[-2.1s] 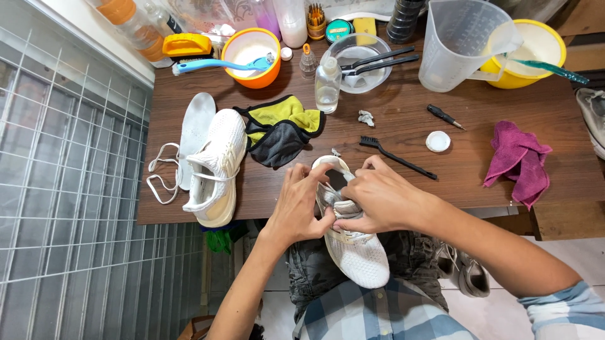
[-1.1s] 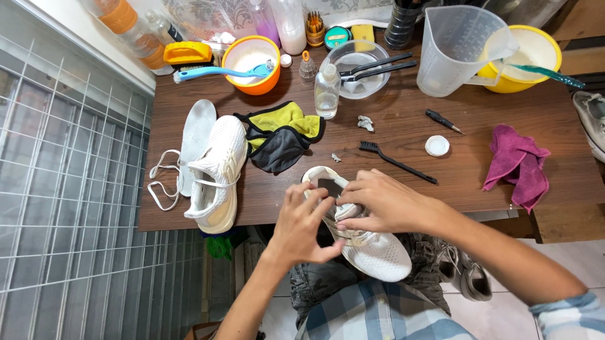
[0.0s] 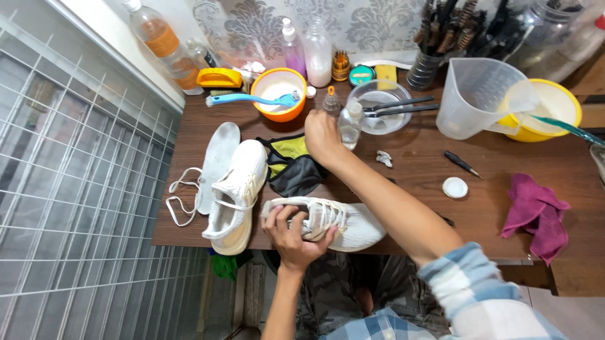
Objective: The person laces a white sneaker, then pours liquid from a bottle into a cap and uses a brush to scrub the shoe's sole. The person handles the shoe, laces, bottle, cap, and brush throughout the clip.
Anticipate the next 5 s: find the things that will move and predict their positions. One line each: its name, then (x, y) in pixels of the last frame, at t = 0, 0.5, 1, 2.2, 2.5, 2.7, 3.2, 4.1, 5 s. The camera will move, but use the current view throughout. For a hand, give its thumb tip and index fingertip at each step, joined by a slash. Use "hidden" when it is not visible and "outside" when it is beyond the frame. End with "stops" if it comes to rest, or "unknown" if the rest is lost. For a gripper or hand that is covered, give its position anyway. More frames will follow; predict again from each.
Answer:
white sneaker with black sole: (326, 223) (302, 211) (300, 218) (346, 187) stops
small white bottle cap: (310, 92) (304, 84) hidden (321, 107) (347, 93) (350, 92) (335, 86) (406, 102) (565, 188)
plastic bottle of white liquid: (319, 55) (319, 55) (319, 55) (319, 55) (319, 55) (319, 55) (323, 50) (439, 41) (522, 145)
left hand: (335, 228)/(304, 217) (335, 223)/(306, 215) (335, 225)/(306, 216) (325, 193)/(305, 189) (330, 137)/(319, 109) (334, 132)/(328, 107) (331, 117)/(316, 98) (379, 128)/(354, 106) (458, 188)/(439, 169)
right hand: (315, 126)/(315, 123) (317, 101)/(313, 98) (317, 95)/(313, 86) (317, 133)/(325, 131) (330, 131)/(335, 109) (332, 129)/(333, 109) (315, 53)/(330, 19) (472, 3)/outside (519, 161)/(477, 136)

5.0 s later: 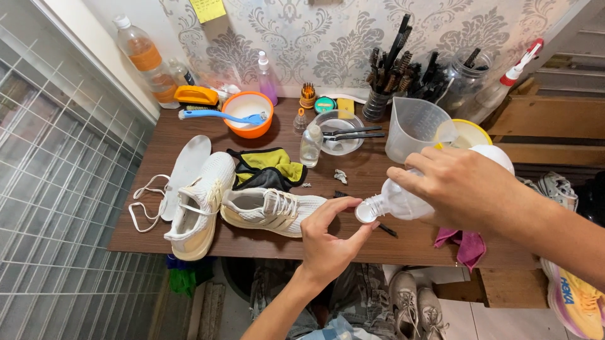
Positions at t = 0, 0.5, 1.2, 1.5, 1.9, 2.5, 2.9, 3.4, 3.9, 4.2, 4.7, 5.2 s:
small white bottle cap: (366, 212) (369, 214) (373, 218) (374, 217) (375, 217) (375, 210) (369, 209) (306, 202) (266, 205) (270, 195) (287, 195) (330, 213)
plastic bottle of white liquid: (430, 187) (436, 185) (438, 184) (439, 186) (439, 188) (411, 217) (393, 221) (368, 124) (284, 79) (278, 90) (284, 87) (284, 87)
black scrubbing brush: (383, 227) (383, 227) (383, 227) (383, 227) (383, 227) (383, 227) (383, 227) (383, 227) (383, 227) (383, 227) (383, 227) (352, 218)
left hand: (376, 220)/(361, 202) (377, 221)/(365, 203) (382, 224)/(368, 205) (383, 224)/(368, 205) (384, 223)/(370, 205) (387, 220)/(371, 200) (381, 220)/(365, 199) (321, 213)/(301, 192) (278, 212)/(259, 196) (281, 203)/(267, 189) (297, 204)/(284, 189) (336, 223)/(323, 203)
right hand: (430, 200)/(397, 177) (437, 201)/(398, 175) (442, 206)/(401, 176) (436, 219)/(402, 175) (435, 216)/(407, 175) (391, 251)/(389, 197) (370, 245)/(369, 199) (343, 136)/(372, 100) (271, 86)/(291, 64) (267, 99)/(285, 78) (327, 110)/(328, 107) (356, 227)/(354, 220)

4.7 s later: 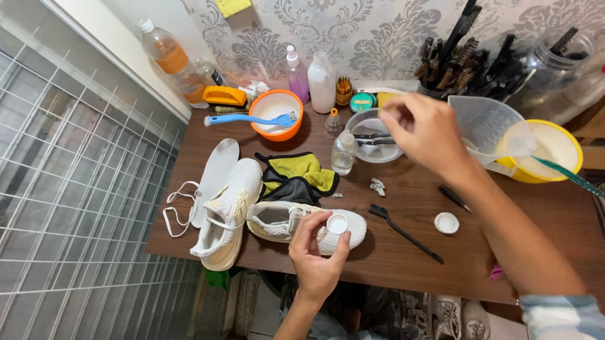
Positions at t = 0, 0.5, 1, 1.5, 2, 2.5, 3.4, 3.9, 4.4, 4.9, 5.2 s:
white sneaker with black sole: (301, 224) (301, 224) (301, 224) (301, 224) (301, 224) (301, 224) (349, 289) (360, 298) (370, 308) (379, 322) (383, 327)
small white bottle cap: (337, 224) (387, 250) (419, 265) (440, 278) (443, 249) (444, 261) stops
black scrubbing brush: (405, 234) (410, 248) (499, 316) (505, 316) (520, 300) (523, 305) outside outside outside outside outside
left hand: (347, 232)/(333, 215) (393, 257)/(377, 234) (416, 267)/(401, 244) (435, 276)/(425, 259) (439, 255)/(434, 234) (423, 277)/(430, 241) (348, 317)/(332, 235) (329, 250)/(378, 244) (356, 259)/(400, 263) (372, 281)/(412, 281) (379, 286)/(421, 286)
right hand: (384, 117)/(385, 112) (410, 246)/(408, 237) (488, 296)/(474, 274) (497, 296)/(477, 276) (506, 278)/(490, 264) (510, 281)/(490, 267) (423, 308)/(409, 292) (416, 293)/(410, 295) (425, 337)/outside (447, 330)/(444, 327) (447, 338)/(443, 338)

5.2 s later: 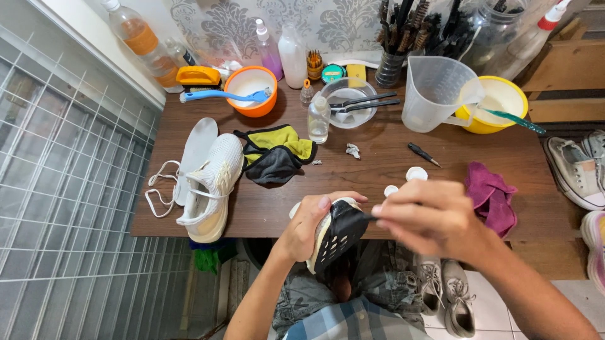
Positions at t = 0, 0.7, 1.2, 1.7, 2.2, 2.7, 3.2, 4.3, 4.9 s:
white sneaker with black sole: (337, 233) (340, 227) (319, 211) (307, 209) (337, 217) (358, 220) (361, 228) (342, 217) (341, 215)
black scrubbing brush: (372, 216) (371, 197) (350, 232) (356, 213) (363, 200) (392, 227) (393, 203) (387, 183) (373, 194)
left hand: (328, 196)/(364, 196) (324, 192)/(364, 185) (282, 179)/(330, 166) (254, 186)/(297, 170) (312, 203)/(345, 177) (339, 206)/(373, 185) (346, 211)/(382, 190) (319, 201)/(361, 178) (317, 199)/(358, 184)
right hand: (379, 222)/(376, 221) (381, 197)/(378, 196) (356, 231)/(354, 230) (357, 221)/(356, 216) (377, 205)/(370, 195) (405, 223)/(398, 211) (406, 211)/(400, 198) (397, 191)/(391, 189) (377, 207)/(375, 200)

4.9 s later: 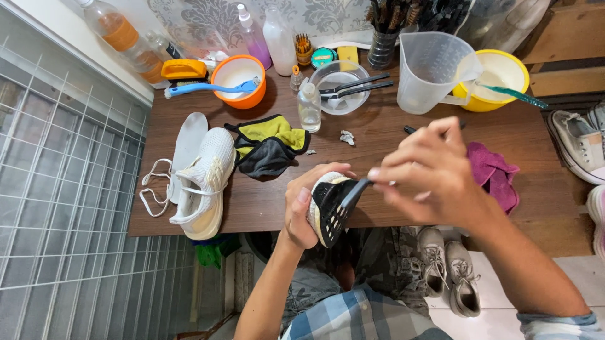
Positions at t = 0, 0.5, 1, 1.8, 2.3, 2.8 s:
white sneaker with black sole: (331, 208) (333, 212) (328, 213) (355, 211) (338, 218) (340, 218)
black scrubbing brush: (365, 183) (359, 188) (368, 172) (363, 216) (365, 205) (356, 210)
left hand: (306, 193)/(349, 174) (307, 194)/(349, 178) (293, 203)/(343, 179) (330, 204)/(366, 180) (307, 221)/(344, 163) (301, 201)/(349, 170)
right hand: (370, 196)/(367, 190) (363, 197)/(355, 191) (366, 188)/(363, 185) (381, 213)/(370, 203) (378, 197)/(375, 193) (367, 200)/(362, 200)

